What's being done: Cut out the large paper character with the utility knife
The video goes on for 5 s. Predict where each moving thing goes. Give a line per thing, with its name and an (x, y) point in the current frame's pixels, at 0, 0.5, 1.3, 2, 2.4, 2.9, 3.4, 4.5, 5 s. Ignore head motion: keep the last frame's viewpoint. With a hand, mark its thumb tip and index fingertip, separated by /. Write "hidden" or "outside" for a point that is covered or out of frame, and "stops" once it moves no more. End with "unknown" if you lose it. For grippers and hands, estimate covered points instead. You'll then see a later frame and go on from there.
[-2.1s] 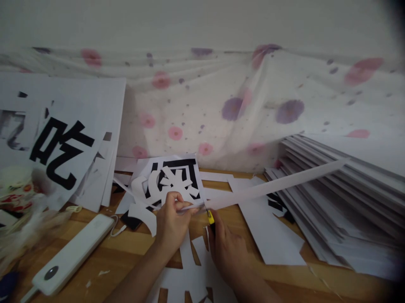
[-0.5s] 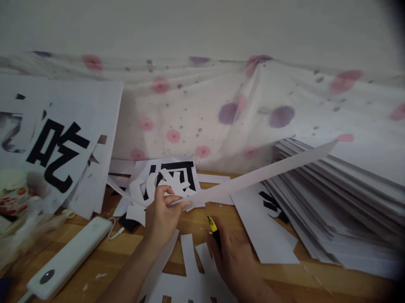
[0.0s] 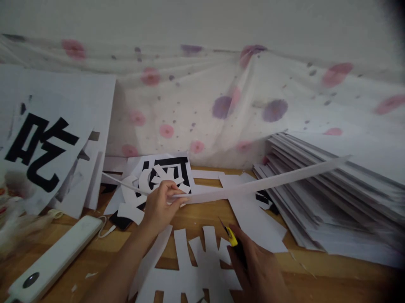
yellow and black utility knife: (234, 242) (234, 281) (244, 233) (248, 229) (258, 245) (273, 270) (292, 275) (247, 300) outside
long white paper strip: (202, 197) (205, 219) (213, 218) (216, 219) (217, 233) (223, 251) (238, 253) (234, 251) (234, 252)
large white cut-out paper character: (188, 279) (188, 279) (188, 279) (166, 296) (133, 298) (119, 295) stops
left hand: (184, 197)/(175, 190) (183, 198)/(180, 189) (201, 220)/(203, 200) outside/(195, 260) outside/(162, 261) (197, 258)/(203, 234) (224, 263)/(222, 229) (225, 260)/(224, 235) (226, 258)/(226, 237)
right hand: (233, 246)/(228, 227) (243, 284)/(226, 259) (238, 228)/(238, 223) (246, 240)/(244, 219) (259, 265)/(258, 247) (281, 293)/(270, 265) (287, 276)/(282, 256) (242, 265)/(246, 247) (243, 285)/(244, 255)

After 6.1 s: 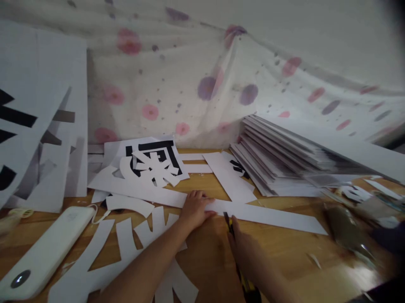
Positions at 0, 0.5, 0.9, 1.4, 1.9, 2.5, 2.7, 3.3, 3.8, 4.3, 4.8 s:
yellow and black utility knife: (238, 257) (234, 235) (233, 239) (233, 242) (232, 242) (235, 241) (235, 248) (232, 251) (232, 243) (227, 235) (227, 235)
long white paper strip: (223, 208) (221, 206) (220, 207) (221, 208) (221, 207) (220, 207) (220, 207) (223, 207) (226, 202) (231, 201) (224, 203)
left hand: (217, 213)/(215, 200) (219, 212)/(215, 200) (219, 213)/(215, 200) (219, 213)/(215, 200) (218, 212)/(215, 199) (219, 212)/(215, 200) (218, 213)/(215, 200) (216, 213)/(215, 199) (218, 212)/(212, 185) (222, 214)/(216, 183) (227, 219)/(222, 183)
right hand: (232, 231)/(232, 216) (228, 214)/(230, 202) (226, 215)/(229, 203) (228, 216)/(229, 203) (228, 217)/(229, 202) (229, 216)/(229, 203) (230, 222)/(230, 207) (237, 242)/(230, 222) (240, 247)/(227, 228) (231, 185)/(231, 200) (233, 192)/(233, 200)

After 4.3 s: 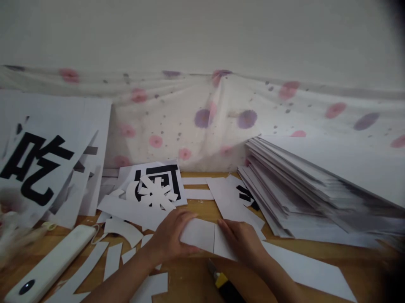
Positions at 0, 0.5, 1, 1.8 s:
long white paper strip: (214, 237) (210, 239) (161, 204) (148, 174)
left hand: (201, 253)/(198, 215) (207, 260)/(207, 215) (201, 229)/(199, 198) (128, 202)/(126, 190)
right hand: (219, 218)/(222, 237) (224, 227)/(226, 236) (240, 244)/(242, 254) unknown

